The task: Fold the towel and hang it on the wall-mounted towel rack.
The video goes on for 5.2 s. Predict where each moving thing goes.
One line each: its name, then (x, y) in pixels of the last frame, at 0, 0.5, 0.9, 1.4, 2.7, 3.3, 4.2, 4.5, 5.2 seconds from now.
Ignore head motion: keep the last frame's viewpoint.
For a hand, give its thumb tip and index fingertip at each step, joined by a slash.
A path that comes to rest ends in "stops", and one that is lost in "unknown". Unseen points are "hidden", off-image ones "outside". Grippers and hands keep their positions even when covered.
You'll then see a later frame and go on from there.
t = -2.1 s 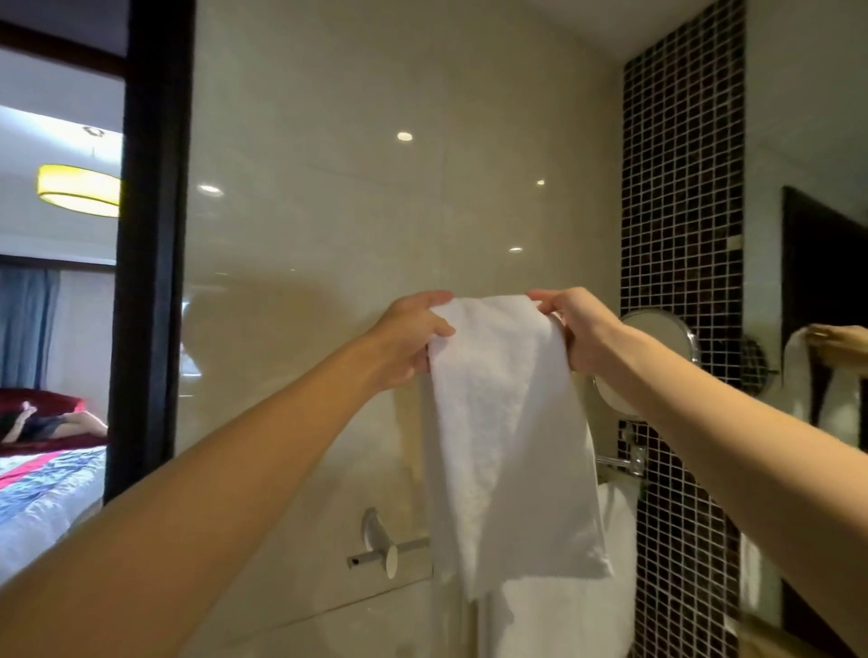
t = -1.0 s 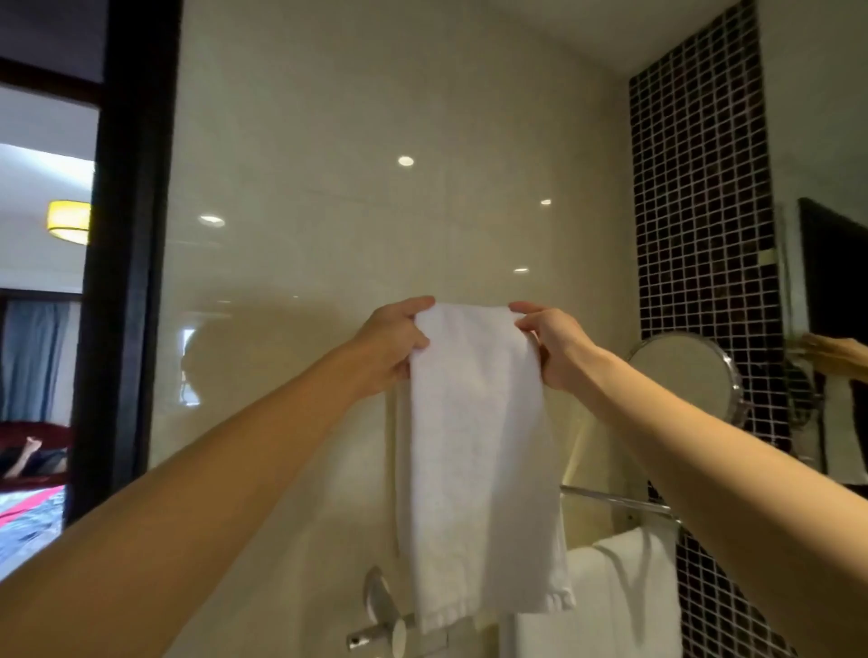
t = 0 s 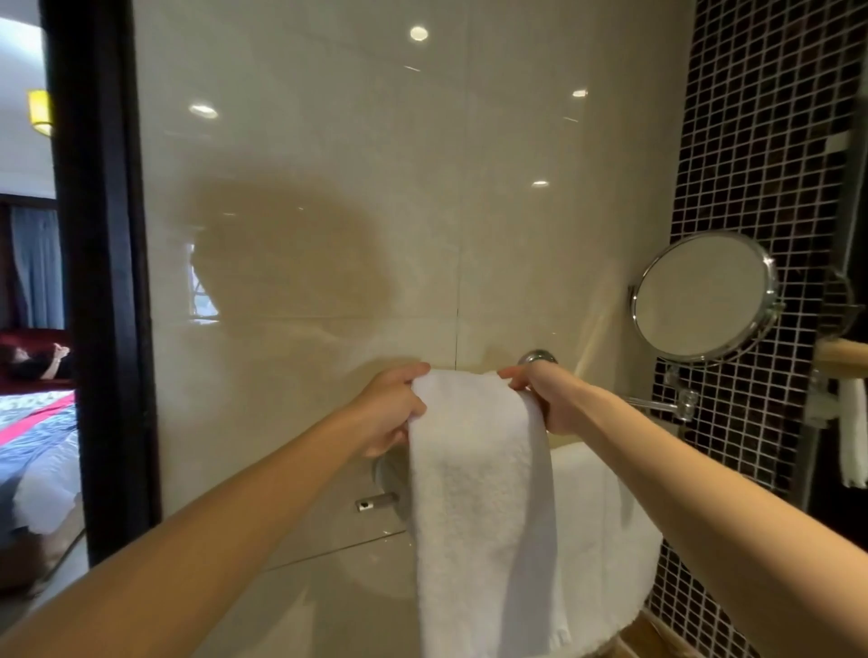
white hand towel: (483, 518) (462, 564) (472, 567) (485, 586) (474, 582) (465, 573) (475, 572) (474, 571) (456, 573)
left hand: (416, 415)/(430, 369) (406, 462)/(419, 421) (425, 466)/(430, 439) (435, 499)/(436, 474) (451, 657)/(438, 656) (416, 644)/outside (431, 646)/(435, 655) (461, 642)/outside (425, 619)/(424, 632)
right hand: (512, 390)/(493, 379) (487, 436)/(486, 439) (507, 449)/(512, 440) (515, 461)/(508, 457) (451, 468)/(467, 485) (456, 433)/(462, 456) (492, 456)/(501, 469) (464, 478)/(464, 470) (443, 463)/(454, 474)

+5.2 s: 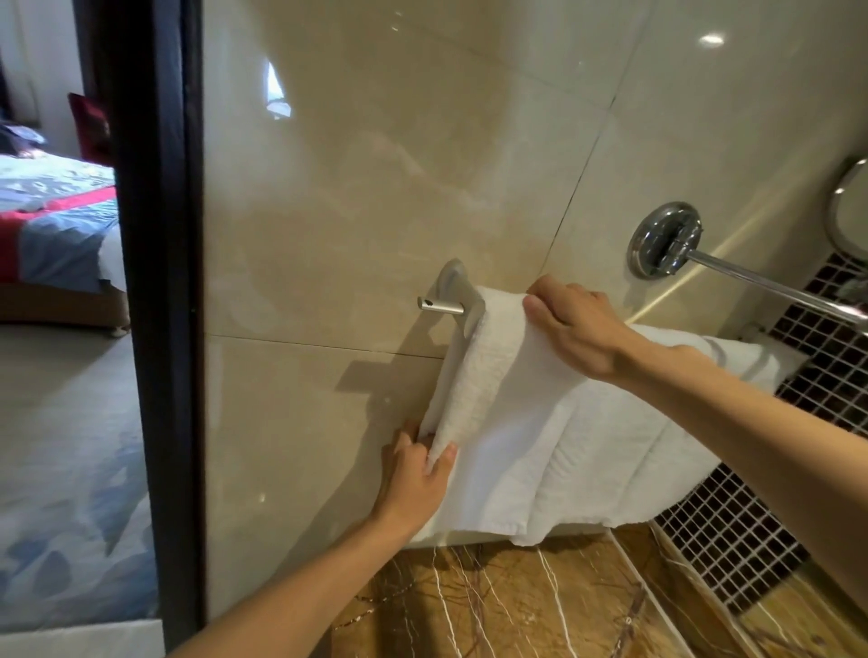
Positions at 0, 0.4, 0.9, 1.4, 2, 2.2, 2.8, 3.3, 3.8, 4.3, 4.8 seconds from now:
white hand towel: (499, 414) (508, 428) (520, 416) (514, 414) (510, 411) (515, 416) (521, 423) (500, 426) (508, 417) stops
left hand: (451, 445)/(445, 456) (475, 491)/(453, 471) (429, 447)/(425, 451) (427, 451)/(424, 457) (418, 451)/(419, 459) (425, 455)/(424, 466) (493, 382)/(490, 402) (476, 356)/(482, 382) (474, 370)/(458, 408) (471, 388)/(471, 397) (458, 472)/(447, 471)
right hand: (527, 294)/(534, 313) (510, 284)/(536, 328) (622, 344)/(601, 317) (614, 349)/(601, 338) (627, 350)/(610, 342) (630, 352)/(611, 341) (553, 334)/(539, 307) (524, 313)/(503, 304) (533, 335)/(516, 309) (498, 319)/(481, 302) (498, 292)/(510, 329)

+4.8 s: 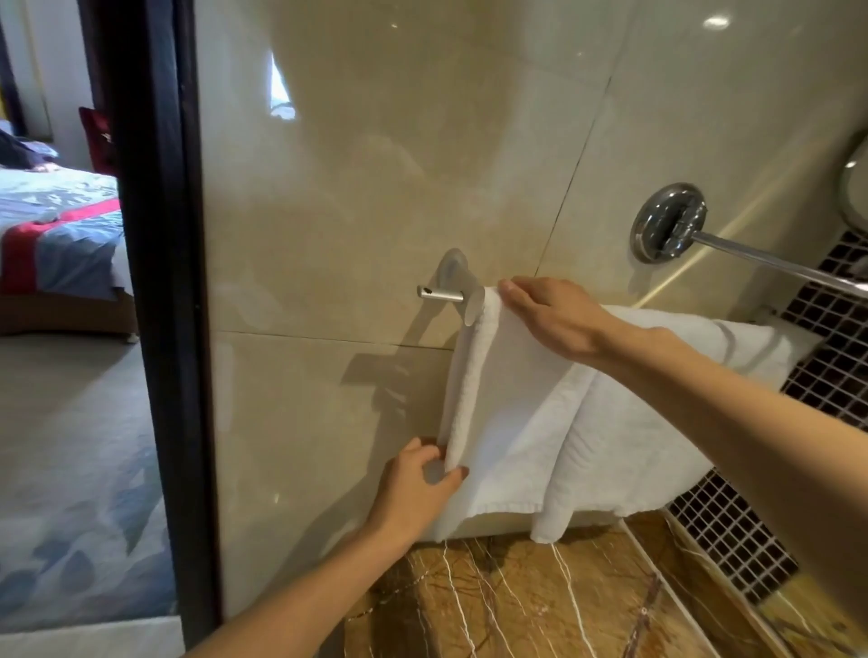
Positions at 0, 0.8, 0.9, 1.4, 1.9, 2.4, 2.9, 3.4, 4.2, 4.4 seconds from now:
left hand: (464, 463)/(453, 462) (454, 512)/(429, 487) (444, 509)/(423, 482) (446, 507)/(441, 511) (440, 508)/(437, 510) (430, 522)/(420, 523) (429, 517)/(419, 519) (436, 518)/(429, 503) (437, 522)/(436, 526) (431, 526)/(435, 530)
right hand: (498, 279)/(512, 317) (499, 274)/(518, 309) (499, 272)/(512, 308) (504, 297)/(497, 293) (519, 293)/(511, 290) (517, 303)/(512, 291) (523, 307)/(521, 294) (519, 311)/(512, 294) stops

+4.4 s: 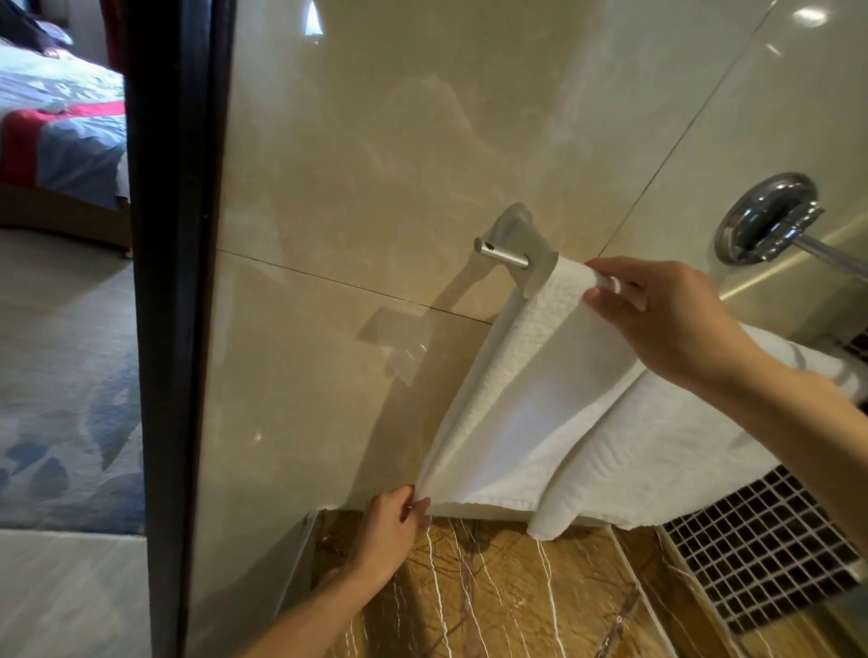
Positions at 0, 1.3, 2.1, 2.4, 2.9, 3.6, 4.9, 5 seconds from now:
white hand towel: (534, 393) (529, 397) (523, 396) (521, 398) (519, 398) (544, 421) (557, 405) (557, 405)
left hand: (425, 504)/(429, 509) (426, 513)/(425, 508) (422, 508)/(422, 505) (417, 509)/(421, 506) (432, 501)/(423, 476) (683, 358)/(684, 341) (709, 327)/(660, 316) (708, 325)/(660, 316)
right hand: (587, 285)/(579, 263) (578, 285)/(564, 255) (579, 285)/(572, 249) (589, 289)/(582, 260) (600, 302)/(592, 256) (694, 367)/(692, 300) (801, 398)/(782, 359) (800, 400)/(781, 365)

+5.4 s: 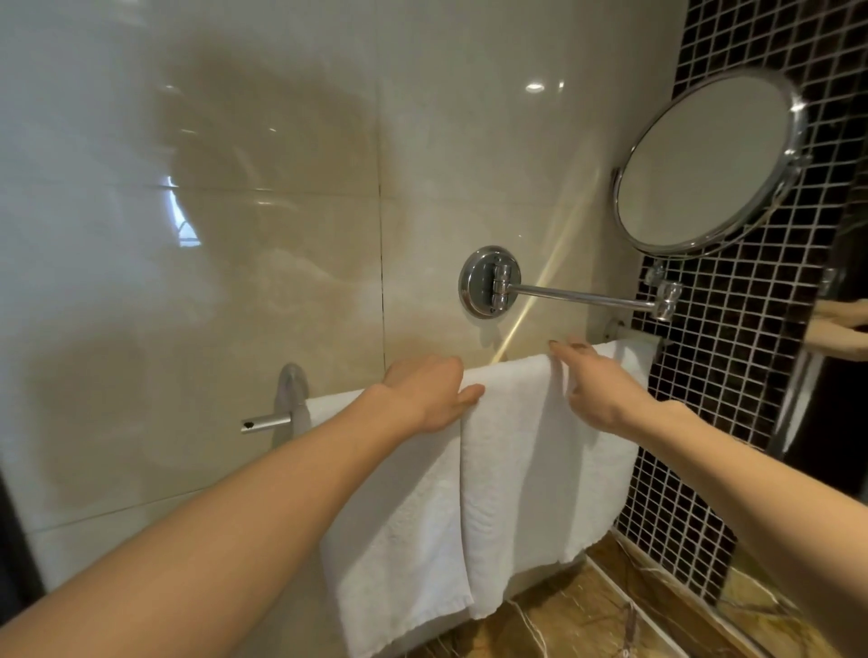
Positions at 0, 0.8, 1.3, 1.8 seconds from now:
left hand: (480, 382)/(448, 385) (435, 393)/(407, 400) (434, 394)/(408, 404) (438, 389)/(417, 399)
right hand: (588, 391)/(553, 342) (482, 380)/(480, 391) (466, 382)/(467, 378) (466, 384)/(468, 382)

